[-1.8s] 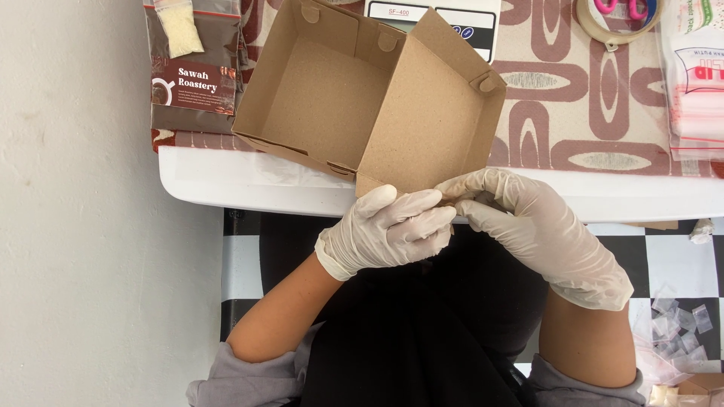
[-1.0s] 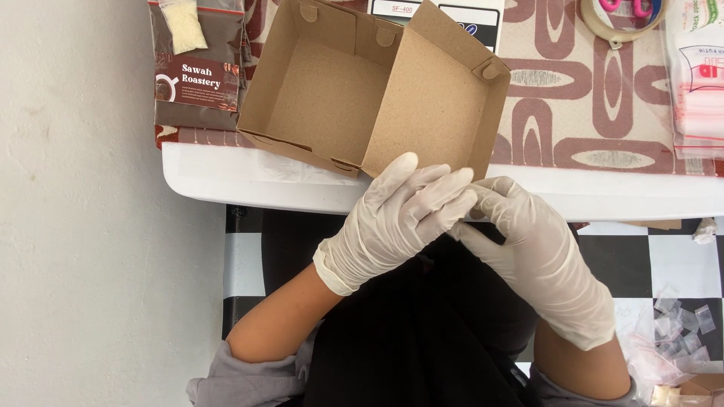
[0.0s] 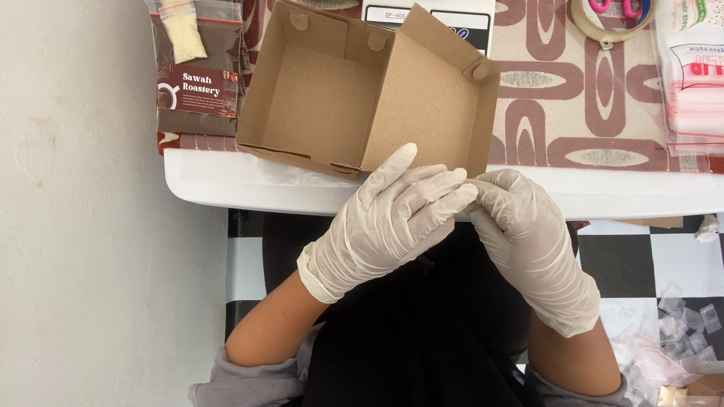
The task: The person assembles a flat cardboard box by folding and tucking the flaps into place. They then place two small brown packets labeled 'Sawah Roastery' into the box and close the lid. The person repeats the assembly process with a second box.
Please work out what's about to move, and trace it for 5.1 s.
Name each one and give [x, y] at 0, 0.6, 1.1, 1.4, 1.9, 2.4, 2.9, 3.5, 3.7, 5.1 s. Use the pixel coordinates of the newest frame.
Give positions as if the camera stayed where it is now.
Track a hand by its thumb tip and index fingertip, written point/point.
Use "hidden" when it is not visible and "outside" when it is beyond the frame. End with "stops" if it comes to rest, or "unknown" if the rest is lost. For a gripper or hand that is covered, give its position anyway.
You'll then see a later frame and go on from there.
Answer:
brown cardboard box with hinged lid: [371, 96] [393, 89] [438, 34] outside [461, 42] [458, 47] [445, 51] [438, 48] [462, 13] [438, 69]
left hand: [455, 203]/[475, 185] [435, 235]/[447, 213] outside outside [379, 5]/outside outside outside outside outside [176, 19]/outside
right hand: [467, 200]/[459, 189] [514, 160]/[494, 144] outside outside outside outside outside outside outside outside

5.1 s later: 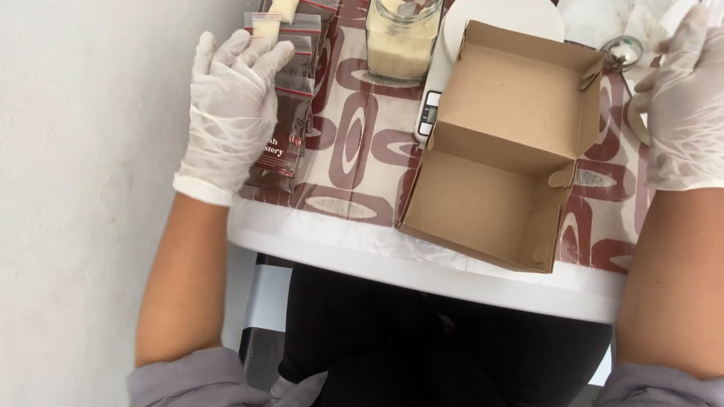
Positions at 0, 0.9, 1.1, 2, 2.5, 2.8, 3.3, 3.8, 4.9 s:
brown Sawah Roastery packet: [275, 136] [356, 118] [420, 124] [493, 217] [482, 214] [466, 225] stops
brown Sawah Roastery packet: [292, 66] [292, 66] [292, 66] [292, 66] [292, 66] [292, 66] [278, 94] [271, 101] [499, 196]
left hand: [268, 80]/[289, 50] [310, 52]/[326, 62] [360, 30]/[367, 18] [434, 173]/[479, 143] [439, 202]/[429, 226] [419, 164]/[430, 143] [241, 55]/[231, 31] [237, 64]/[234, 37] [428, 184]/[438, 124]
right hand: [704, 10]/[659, 50] [429, 171]/[450, 51] [504, 131]/[472, 76] [512, 175]/[514, 173] [507, 222]/[513, 234] [468, 183]/[497, 208] [288, 137]/[328, 138] [301, 107]/[315, 119] [532, 168]/[533, 147]

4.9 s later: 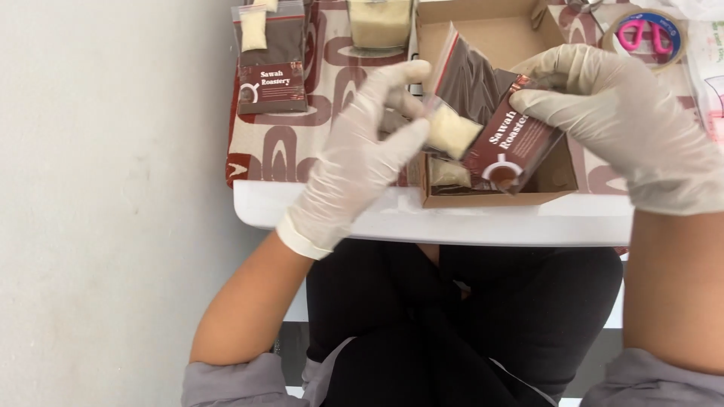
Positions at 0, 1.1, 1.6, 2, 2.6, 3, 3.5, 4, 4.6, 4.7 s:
brown cardboard box with hinged lid: [496, 96] [496, 96] [496, 96] [496, 96] [511, 98] [509, 142] [500, 147] [504, 147] [494, 146] [492, 146]
brown Sawah Roastery packet: [489, 119] [485, 155] [480, 156] [503, 161] [503, 161] [503, 161] hidden hidden hidden hidden
left hand: [424, 124]/[424, 68] [429, 169]/[426, 163] [502, 234]/[467, 182] [470, 84]/[422, 78] [432, 87]/[413, 89] [424, 131]/[413, 90] [431, 213]/[403, 164] [438, 209]/[415, 183] [433, 195]/[429, 171] [437, 200]/[431, 174]
right hand: [517, 101]/[515, 82] [470, 179]/[479, 151] [479, 179]/[488, 154] [601, 27]/[581, 45] [579, 82]/[587, 68] [562, 127]/[561, 86] [567, 169]/[592, 112] [551, 200]/[596, 155] [547, 208]/[586, 172] [547, 208]/[580, 174]

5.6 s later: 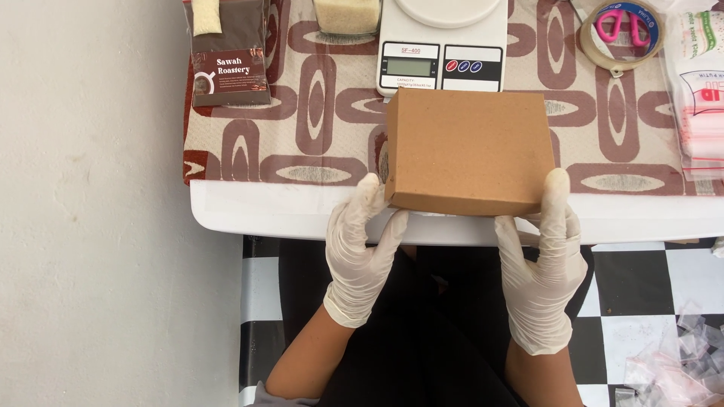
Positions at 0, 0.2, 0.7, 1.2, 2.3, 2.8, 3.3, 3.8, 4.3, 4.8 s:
brown cardboard box with hinged lid: [471, 150] [471, 150] [467, 154] [462, 154] [469, 153] [500, 153] outside outside outside outside
left hand: [407, 212]/[372, 180] [408, 213]/[361, 165] [398, 212]/[352, 180] [403, 207]/[369, 177] [461, 208]/[444, 149] [461, 226]/[411, 159] [667, 212]/[664, 93] [592, 233]/[605, 163] [577, 237]/[595, 166] [569, 229]/[588, 158]
right hand: [507, 213]/[557, 182] [507, 213]/[553, 183] [528, 209]/[566, 179] [508, 218]/[545, 180] [476, 211]/[502, 171] [560, 213]/[546, 186] outside outside outside outside

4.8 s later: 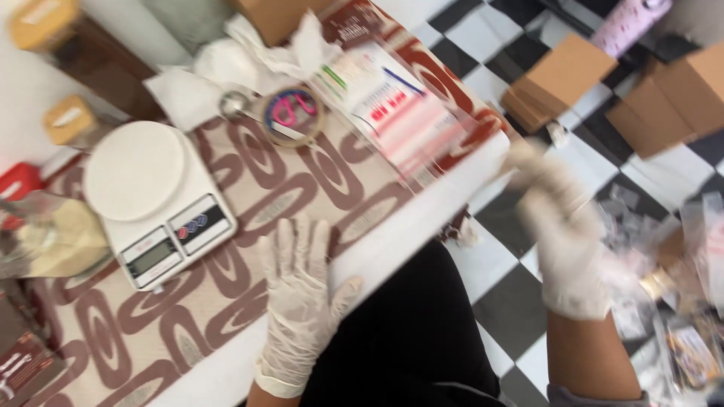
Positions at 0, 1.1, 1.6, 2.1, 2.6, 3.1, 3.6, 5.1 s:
flat brown cardboard box blank: hidden [555, 154] [395, 234] [75, 392] [127, 345] [96, 365] [106, 357] [95, 371]
left hand: [360, 278]/[322, 225] [363, 278]/[318, 226] [377, 365]/[300, 309] outside [249, 395]/[200, 382] [204, 378]/[206, 391] [233, 368]/[230, 389] [208, 378]/[192, 375]
right hand: [506, 189]/[498, 158] [564, 154]/[569, 171] unknown

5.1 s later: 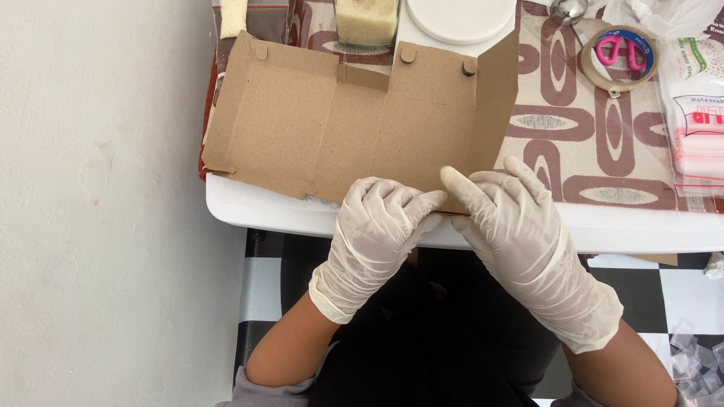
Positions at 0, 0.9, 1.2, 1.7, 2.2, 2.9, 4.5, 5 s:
flat brown cardboard box blank: [364, 127] [366, 131] [369, 135] [378, 132] [420, 126] [426, 128] [399, 157] [401, 147]
left hand: [441, 205]/[437, 192] [338, 201]/[334, 198] [339, 207]/[327, 178] [348, 190]/[345, 190] [426, 182]/[413, 182] [435, 212]/[426, 188] [330, 187]/[321, 138] [470, 302]/[448, 234]
right hand: [458, 208]/[448, 175] [403, 191]/[383, 190] [402, 197]/[395, 199] [402, 203]/[395, 206] [432, 209]/[421, 206] [433, 199]/[446, 206] [516, 224]/[494, 211] [478, 262]/[471, 226]

